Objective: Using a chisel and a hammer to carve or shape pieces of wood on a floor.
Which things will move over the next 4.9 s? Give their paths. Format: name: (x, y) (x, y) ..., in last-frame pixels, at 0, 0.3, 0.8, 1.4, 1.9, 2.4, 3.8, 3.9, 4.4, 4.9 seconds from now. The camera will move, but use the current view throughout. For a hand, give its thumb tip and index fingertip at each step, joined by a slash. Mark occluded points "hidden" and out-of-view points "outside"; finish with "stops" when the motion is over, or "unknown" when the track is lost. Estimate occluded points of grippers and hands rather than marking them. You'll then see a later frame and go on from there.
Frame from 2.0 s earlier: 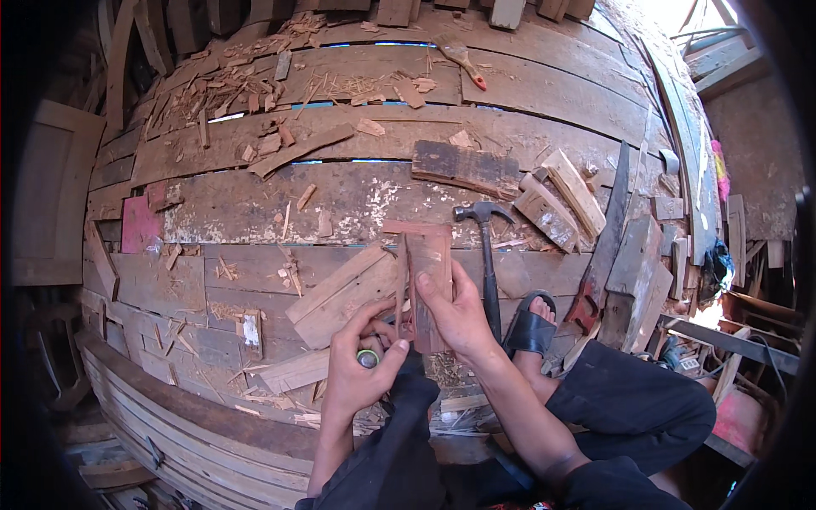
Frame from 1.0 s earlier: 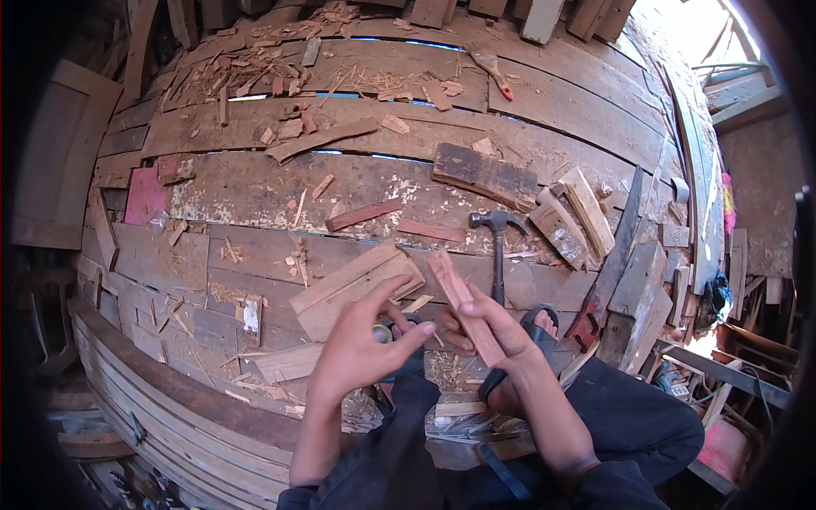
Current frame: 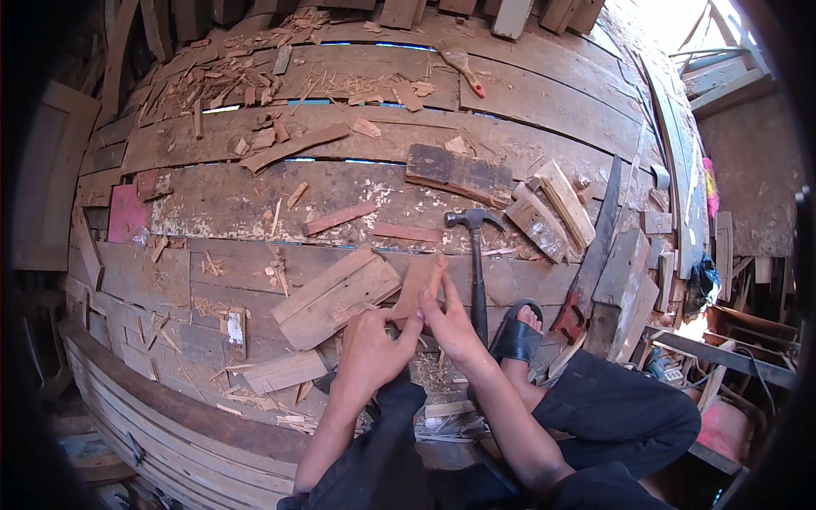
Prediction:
green-handled chisel: hidden hidden (316, 340) (336, 388) (402, 356) (493, 311) (574, 235) (520, 242) (496, 247) (506, 236)
flat reddish wood block: (416, 291) (416, 279) (400, 273) stops
left hand: (424, 320)/(404, 319) (408, 298)/(412, 317) (340, 304)/(356, 328) (216, 469)/(258, 421) (398, 389)/(390, 374) (428, 305)/(409, 248) (406, 283)/(418, 253) (401, 281)/(412, 252) (406, 283)/(422, 254) (407, 285)/(420, 259)
right hand: (423, 289)/(437, 274) (407, 313)/(430, 264) (399, 294)/(427, 259) (445, 287)/(419, 305) (448, 331)/(447, 297) (451, 308)/(462, 306) (595, 199)/(589, 228) (548, 210)/(544, 235) (502, 211)/(502, 232) (507, 202)/(502, 218)

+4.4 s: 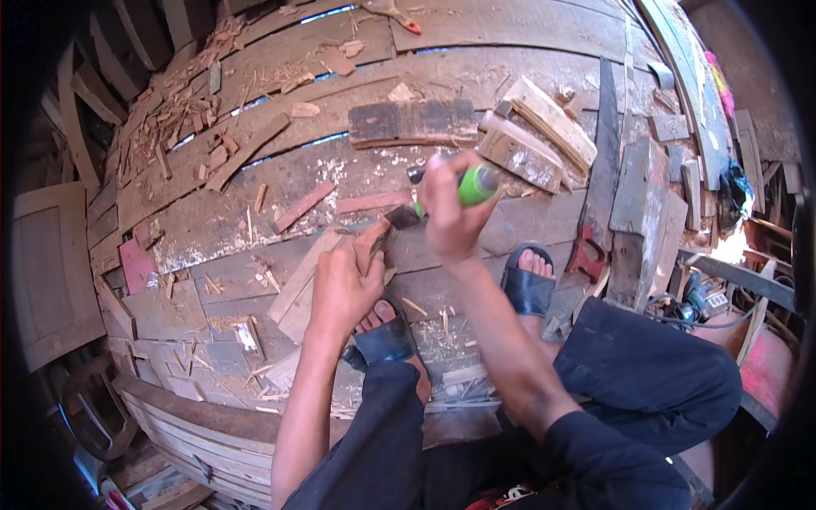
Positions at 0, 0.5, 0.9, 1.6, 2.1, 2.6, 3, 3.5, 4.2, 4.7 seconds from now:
green-handled chisel: (442, 200) (445, 185) (414, 204) (413, 178) (401, 167) (420, 200) (419, 213) (450, 217) (422, 216) (441, 196)
flat reddish wood block: (369, 245) (369, 245) (372, 257) (374, 244) (385, 255) (390, 260) (400, 272) (378, 263) (393, 264) (392, 266)
left hand: (374, 257)/(383, 222) (375, 259)/(383, 227) (377, 257)/(385, 230) (375, 258)/(368, 245) (381, 268)/(376, 253) (379, 275)/(377, 257) (392, 289)/(390, 267) (381, 276)/(358, 253) (401, 281)/(387, 250) (399, 283)/(384, 262)
right hand: (438, 154)/(448, 180) (431, 144)/(436, 164) (395, 170)/(412, 185) (379, 151)/(398, 166) (362, 156)/(385, 180) (390, 181)/(411, 202) (406, 184)/(421, 200) (474, 185)/(461, 184) (383, 216)/(419, 227) (405, 204)/(442, 214)

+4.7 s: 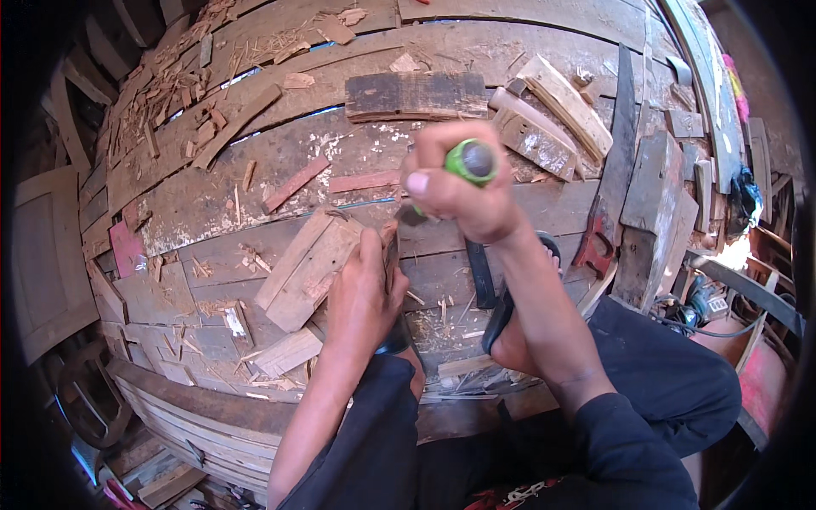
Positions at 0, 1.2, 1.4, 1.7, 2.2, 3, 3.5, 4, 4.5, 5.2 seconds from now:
green-handled chisel: (449, 178) (436, 150) (433, 153) (374, 205) (368, 238) (396, 213) (419, 243) (420, 245) (424, 243) (414, 228)
flat reddish wood block: (389, 252) (386, 253) (385, 257) (371, 272) (365, 283) (378, 257) (376, 266) (389, 269) stops
left hand: (396, 270)/(380, 248) (392, 277)/(371, 252) (392, 273)/(370, 247) (380, 274)/(353, 253) (382, 279)/(351, 249) (385, 274)/(358, 250) (374, 284)/(355, 269) (389, 285)/(376, 277) stops
right hand: (406, 187)/(449, 199) (390, 165)/(421, 177) (375, 178)/(411, 189) (339, 229)/(381, 224) (329, 255)/(375, 247) (350, 235)/(408, 227) (390, 278)/(449, 253) (396, 257)/(439, 252) (392, 256)/(432, 254) (376, 256)/(415, 249)

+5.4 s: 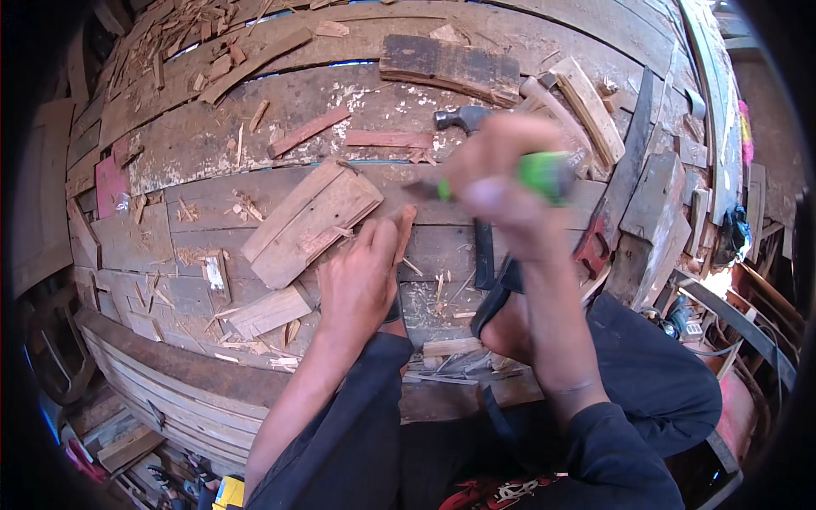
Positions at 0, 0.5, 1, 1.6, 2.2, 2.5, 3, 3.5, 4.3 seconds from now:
green-handled chisel: (491, 182) (461, 223) (520, 226) (537, 216) (570, 261) (545, 249) (581, 252) (567, 251) (591, 209)
flat reddish wood block: (402, 236) (395, 242) (396, 243) (408, 257) (442, 220) (456, 225) (419, 198) (420, 207) (447, 208)
left hand: (386, 255)/(388, 237) (389, 277)/(400, 260) (388, 291)/(400, 273) (409, 288)/(390, 245) (436, 250)/(431, 201) (443, 245)/(441, 208) (414, 219)/(405, 192) (411, 227)/(404, 197) (458, 241)/(450, 194)
right hand: (459, 198)/(494, 198) (426, 234)/(455, 230) (513, 261)/(534, 255) (603, 243)/(569, 234) (650, 375)/(628, 302) (623, 318)/(596, 278) (660, 341)/(631, 285) (637, 279)/(658, 273) (750, 227)/(688, 236)

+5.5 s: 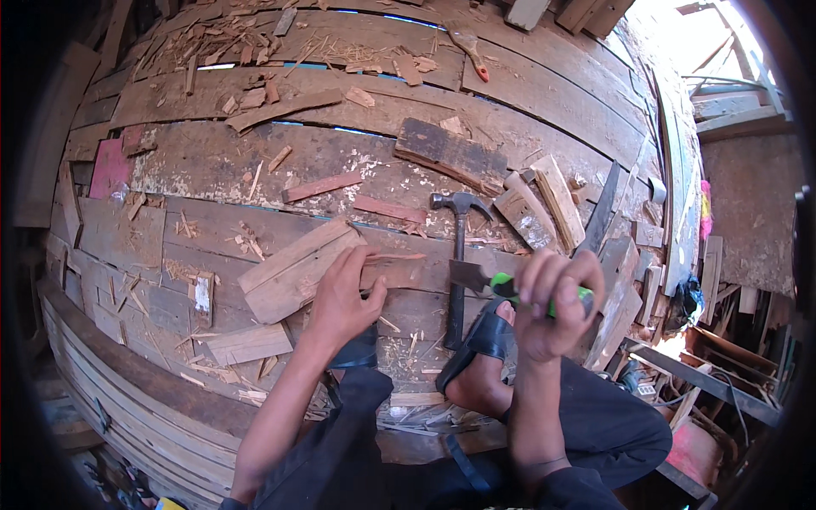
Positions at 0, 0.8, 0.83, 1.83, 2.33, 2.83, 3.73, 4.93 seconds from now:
green-handled chisel: (520, 288) (480, 275) (484, 272) (479, 267) (458, 259) (458, 262) (457, 275) (460, 257)
flat reddish wood block: (393, 270) (376, 273) (374, 273) (367, 277) (365, 279) (372, 286) stops
left hand: (385, 277)/(371, 253) (374, 288)/(363, 266) (376, 287)/(364, 265) (365, 289)/(349, 268) (366, 288)/(351, 269) (372, 298)/(362, 280) (378, 301)/(380, 278) (373, 297)/(367, 282)
right hand: (566, 278)/(562, 289) (508, 263)/(507, 279) (517, 253)/(514, 274) (480, 241)/(484, 271) (456, 240)/(460, 257) (452, 240)/(465, 264) (453, 257)/(463, 274) (461, 233)/(470, 258)

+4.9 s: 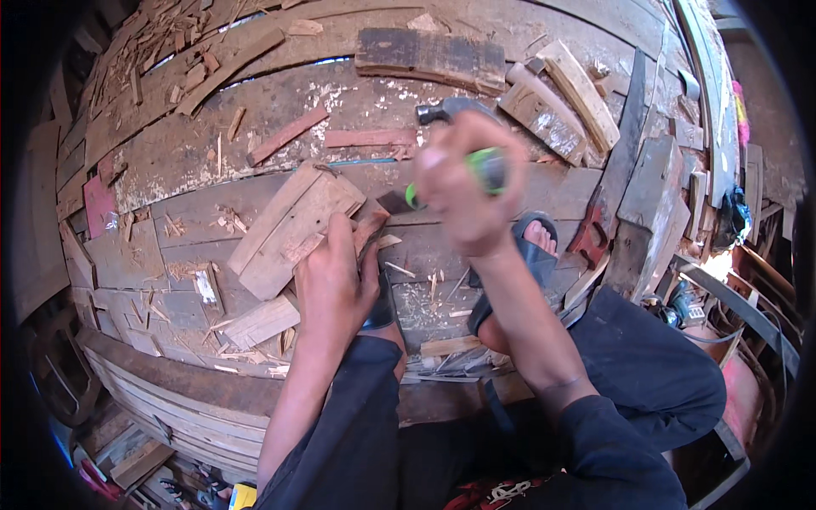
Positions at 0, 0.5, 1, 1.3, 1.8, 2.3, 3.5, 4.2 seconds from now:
green-handled chisel: (446, 185) (451, 194) (450, 221) (462, 220) (445, 227) (491, 223) (516, 288) (477, 307)
flat reddish wood block: (367, 229) (376, 244) (371, 253) (374, 245) (374, 255) (370, 265) (420, 227) (414, 222)
left hand: (369, 246)/(356, 232) (376, 264)/(359, 260) (374, 264)/(360, 259) (375, 266)/(357, 260) (371, 269)/(358, 264) (365, 286)/(354, 263) (402, 222)/(405, 219) (393, 211)/(404, 220)
right hand: (440, 150)/(464, 183) (414, 202)/(451, 221) (389, 227)/(424, 237) (379, 230)/(412, 235) (404, 229)/(441, 238) (543, 211)/(541, 217) (524, 310)/(525, 274) (487, 329)/(483, 292)

